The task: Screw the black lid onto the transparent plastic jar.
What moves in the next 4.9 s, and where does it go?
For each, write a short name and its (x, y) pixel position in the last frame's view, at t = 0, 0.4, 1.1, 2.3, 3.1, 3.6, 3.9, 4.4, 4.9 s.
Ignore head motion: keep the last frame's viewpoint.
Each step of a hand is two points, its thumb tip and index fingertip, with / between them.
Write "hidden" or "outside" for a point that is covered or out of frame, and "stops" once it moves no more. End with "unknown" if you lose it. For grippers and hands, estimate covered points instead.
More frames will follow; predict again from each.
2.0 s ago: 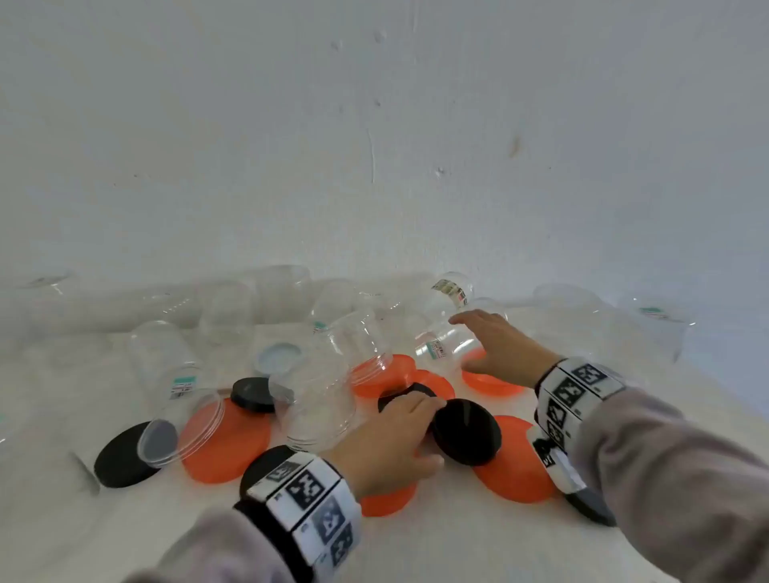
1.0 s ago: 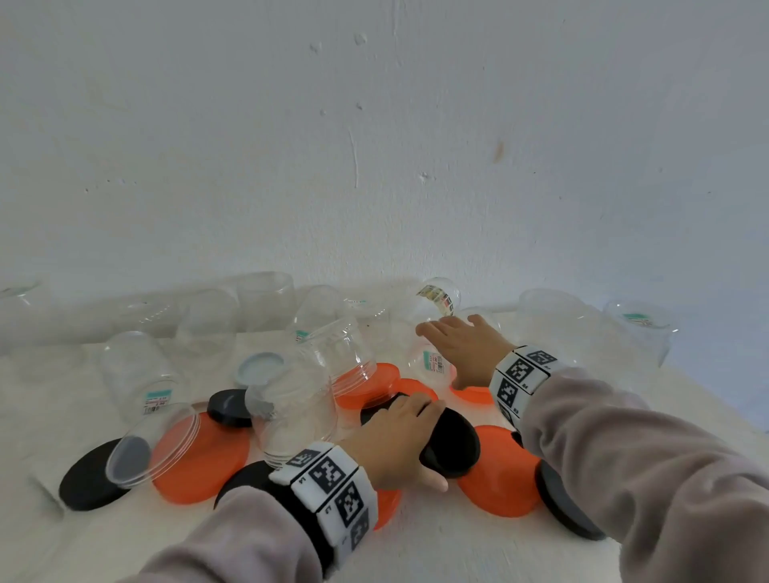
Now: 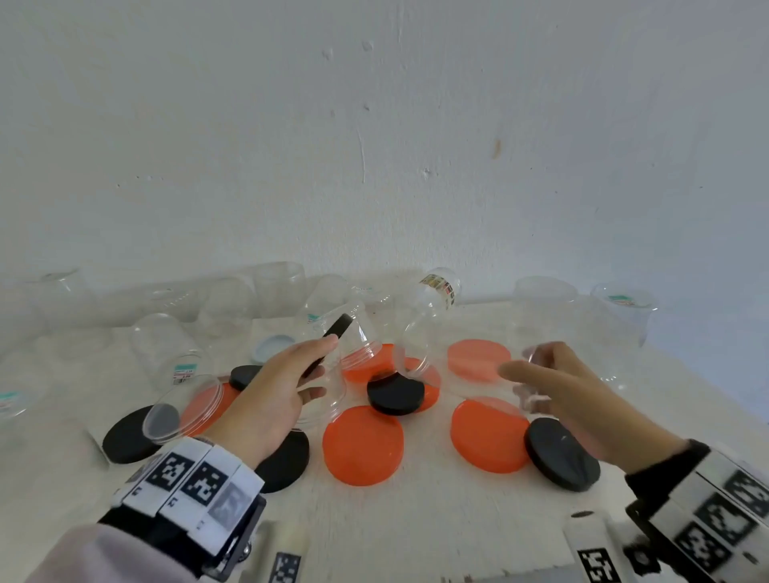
black lid: (329, 339) (338, 331) (397, 321) (446, 365) (447, 368) (439, 368) stops
transparent plastic jar: (478, 373) (464, 383) (438, 412) (438, 431) stops
left hand: (341, 340)/(338, 343) (343, 340)/(351, 336) (416, 339)/(386, 301) (465, 396)/(442, 331) (468, 404)/(434, 324) (458, 436)/(435, 352) stops
right hand: (495, 377)/(515, 362) (491, 411)/(488, 404) (444, 491)/(444, 403) (442, 445)/(435, 354) (452, 454)/(439, 348) (434, 401)/(396, 333) (438, 404)/(391, 348) stops

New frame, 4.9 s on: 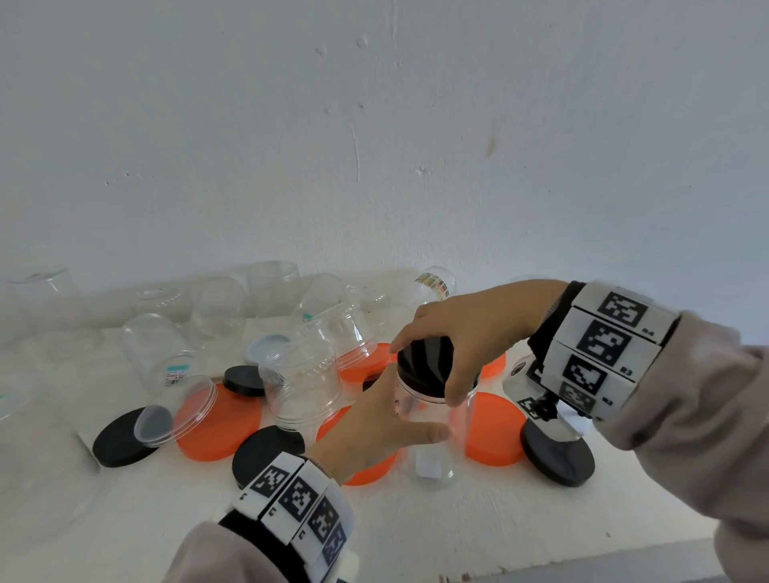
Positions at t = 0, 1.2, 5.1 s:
left hand: (458, 431)/(429, 347) (461, 431)/(432, 347) (468, 435)/(442, 356)
right hand: (438, 403)/(385, 350) (426, 405)/(392, 350) (415, 404)/(405, 352)

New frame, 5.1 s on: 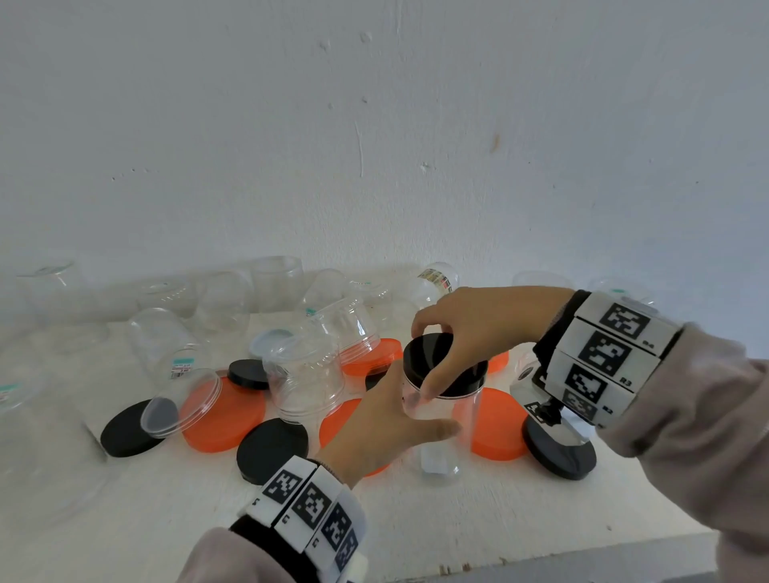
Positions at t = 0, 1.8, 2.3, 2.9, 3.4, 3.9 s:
right hand: (417, 396)/(408, 346) (434, 397)/(393, 347) (424, 394)/(396, 345) (401, 384)/(405, 339) (402, 392)/(414, 348) (404, 391)/(408, 341)

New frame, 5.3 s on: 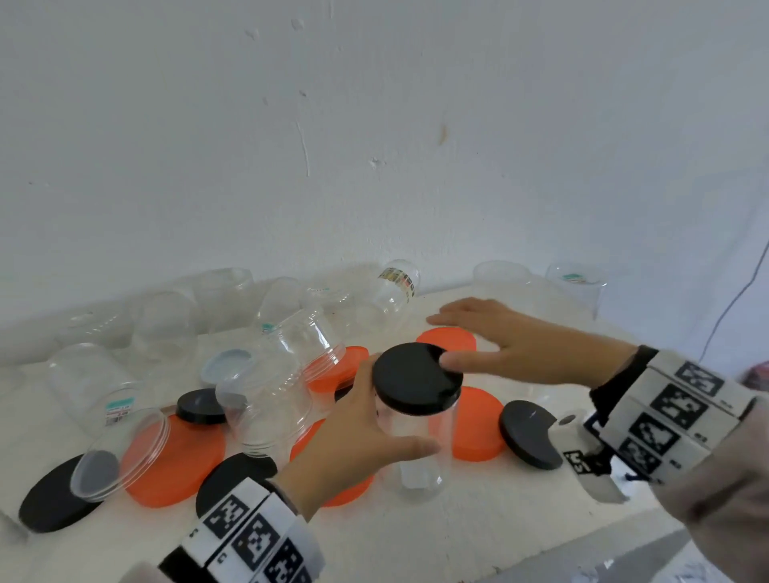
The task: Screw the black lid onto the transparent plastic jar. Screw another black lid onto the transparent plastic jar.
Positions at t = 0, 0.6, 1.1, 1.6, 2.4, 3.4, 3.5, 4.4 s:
black lid: (417, 376) (433, 234) (442, 241) stops
transparent plastic jar: (418, 442) (439, 284) (445, 275) stops
black lid: (532, 434) (532, 434) (532, 434) (532, 434) (528, 437) (373, 361) (351, 337) (384, 351)
transparent plastic jar: (574, 295) (574, 295) (574, 295) (574, 295) (612, 281) (452, 351) (440, 362) (413, 427)
left hand: (442, 445)/(404, 353) (454, 274)/(415, 231) (456, 270)/(418, 242) (455, 270)/(409, 236) (560, 453)/(547, 396) (410, 369)/(364, 334) (374, 342)/(334, 324) (421, 379)/(373, 305)
right hand: (441, 360)/(419, 316) (549, 293)/(543, 263) (558, 292)/(541, 262) (572, 309)/(542, 259) (625, 307)/(638, 241) (480, 351)/(485, 373) (460, 380)/(466, 383) (420, 477)/(401, 366)

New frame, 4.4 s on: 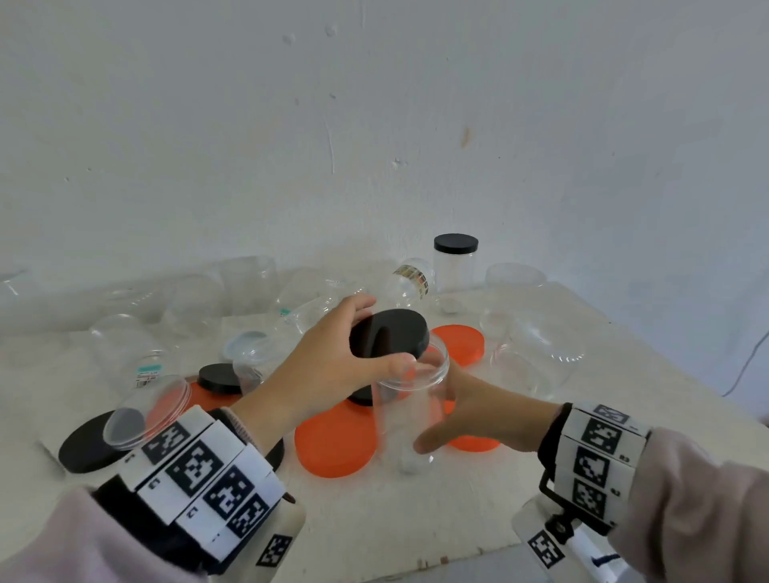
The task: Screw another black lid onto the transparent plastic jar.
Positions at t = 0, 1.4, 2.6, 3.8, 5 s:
black lid: (389, 337) (408, 348) (413, 353) (415, 354) (420, 356)
left hand: (416, 358)/(380, 290) (434, 428)/(405, 340) (437, 424)/(400, 342) (432, 429)/(396, 338) (439, 430)/(405, 346)
right hand: (413, 454)/(405, 353) (403, 383)/(364, 324) (380, 391)/(379, 342) (427, 391)/(357, 356) (390, 394)/(380, 343)

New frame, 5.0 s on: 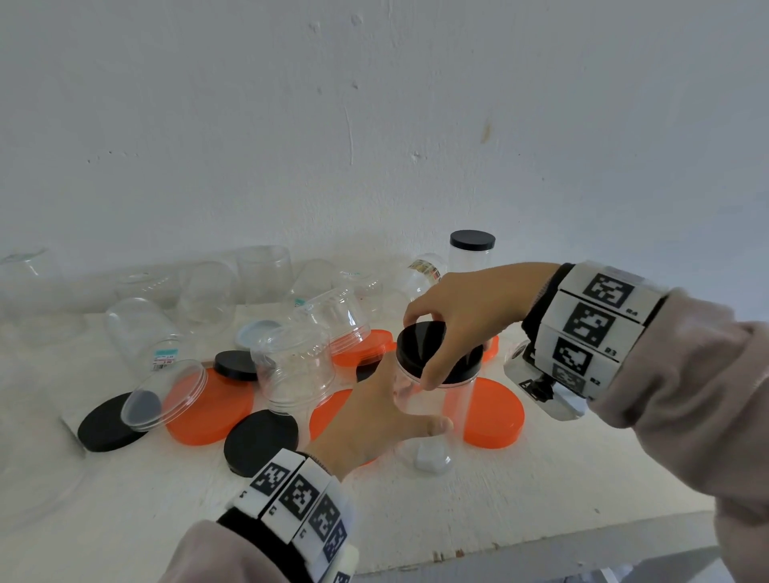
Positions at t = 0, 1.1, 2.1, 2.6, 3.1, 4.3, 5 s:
right hand: (414, 387)/(401, 336) (428, 390)/(397, 334) (398, 375)/(430, 334) (399, 376)/(429, 337) (403, 377)/(424, 335) (393, 367)/(434, 335) (419, 385)/(389, 334)

